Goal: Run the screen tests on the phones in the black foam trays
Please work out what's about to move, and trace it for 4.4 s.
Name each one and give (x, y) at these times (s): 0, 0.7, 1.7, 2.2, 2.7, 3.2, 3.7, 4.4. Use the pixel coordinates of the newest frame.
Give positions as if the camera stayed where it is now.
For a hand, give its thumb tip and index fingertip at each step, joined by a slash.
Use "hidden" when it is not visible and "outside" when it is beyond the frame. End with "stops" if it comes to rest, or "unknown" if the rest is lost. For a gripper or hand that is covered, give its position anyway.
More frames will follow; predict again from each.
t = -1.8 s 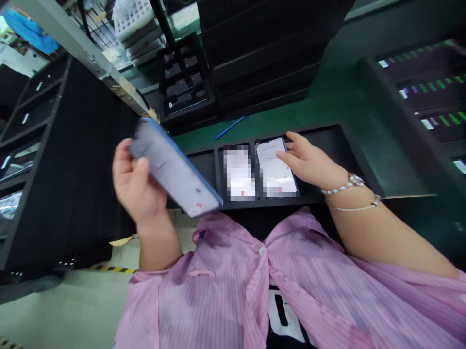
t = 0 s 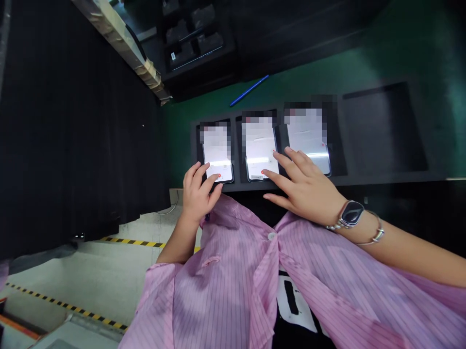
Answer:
left hand: (219, 185)/(219, 176) (215, 180)/(211, 175) (213, 181)/(211, 174) (264, 162)/(255, 131) (278, 211)/(263, 180) (260, 150)/(249, 133) (262, 170)/(248, 148) (262, 175)/(254, 164)
right hand: (266, 194)/(263, 170) (284, 192)/(294, 157) (297, 190)/(302, 167) (301, 155)/(312, 122) (373, 197)/(360, 173) (305, 146)/(316, 115) (308, 171)/(310, 149) (304, 168)/(305, 165)

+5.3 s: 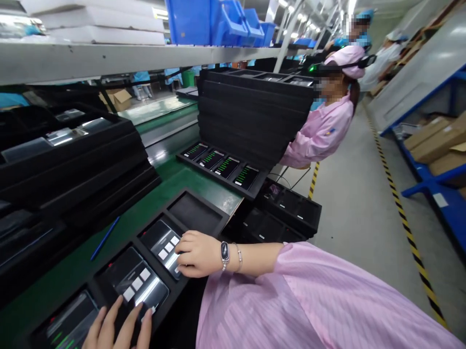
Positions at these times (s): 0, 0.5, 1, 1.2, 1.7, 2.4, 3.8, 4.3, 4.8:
right hand: (176, 270)/(182, 262) (178, 272)/(183, 266) (176, 268)/(183, 262) (183, 273)/(187, 271) (190, 278)/(190, 276) (190, 291)/(176, 263) (173, 278)/(166, 250) (171, 277)/(166, 246) (178, 278)/(172, 252)

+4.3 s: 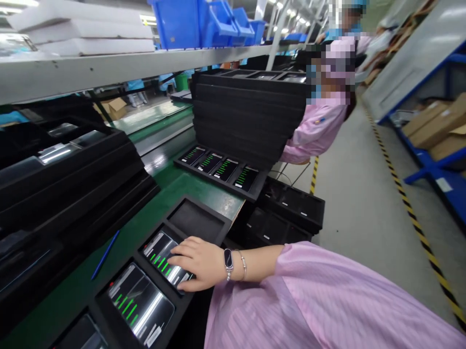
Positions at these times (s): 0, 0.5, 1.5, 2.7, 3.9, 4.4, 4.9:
right hand: (176, 291)/(169, 259) (183, 293)/(175, 265) (199, 292)/(191, 278) (168, 289)/(174, 271) (172, 276)/(173, 258) (172, 276)/(173, 257) (193, 289)/(185, 270)

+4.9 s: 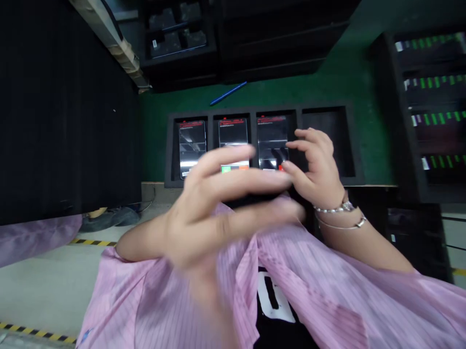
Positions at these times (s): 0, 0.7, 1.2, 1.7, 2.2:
left hand: (251, 233)/(272, 210) (190, 186)/(184, 173) (230, 181)/(227, 164) (232, 180)/(227, 168) (192, 182)/(183, 169)
right hand: (282, 164)/(287, 147) (260, 191)/(263, 175) (265, 188)/(274, 163) (263, 190)/(270, 166) unknown

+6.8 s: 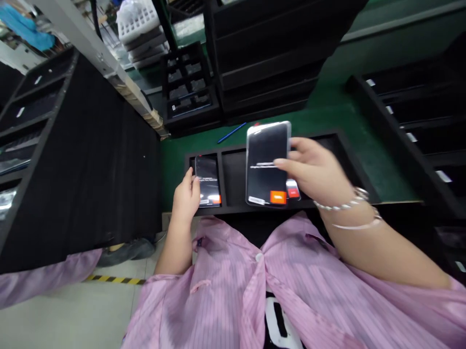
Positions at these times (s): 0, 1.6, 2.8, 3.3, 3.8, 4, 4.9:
smartphone with test screen: (267, 165) (239, 178) stops
left hand: (197, 179)/(193, 169) (204, 187)/(189, 168) (205, 213)/(201, 201) (245, 208)/(235, 186) (241, 195)/(230, 176) (242, 195)/(232, 178) (215, 141)/(212, 149)

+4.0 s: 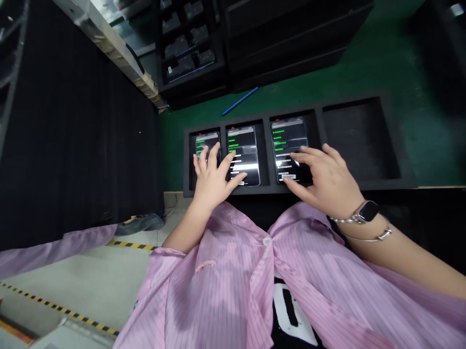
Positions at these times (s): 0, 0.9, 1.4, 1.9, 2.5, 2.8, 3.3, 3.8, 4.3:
left hand: (245, 174)/(235, 155) (216, 110)/(213, 120) (259, 100)/(250, 104) (194, 175)/(188, 153) (206, 180)/(194, 167) (209, 181)/(200, 167) (185, 189)/(165, 168) (204, 198)/(191, 175) (239, 201)/(233, 177)
right hand: (286, 177)/(289, 156) (265, 104)/(273, 109) (279, 88)/(272, 91) (318, 179)/(310, 166) (255, 193)/(250, 168) (243, 193)/(241, 163) (395, 166)/(432, 140) unknown

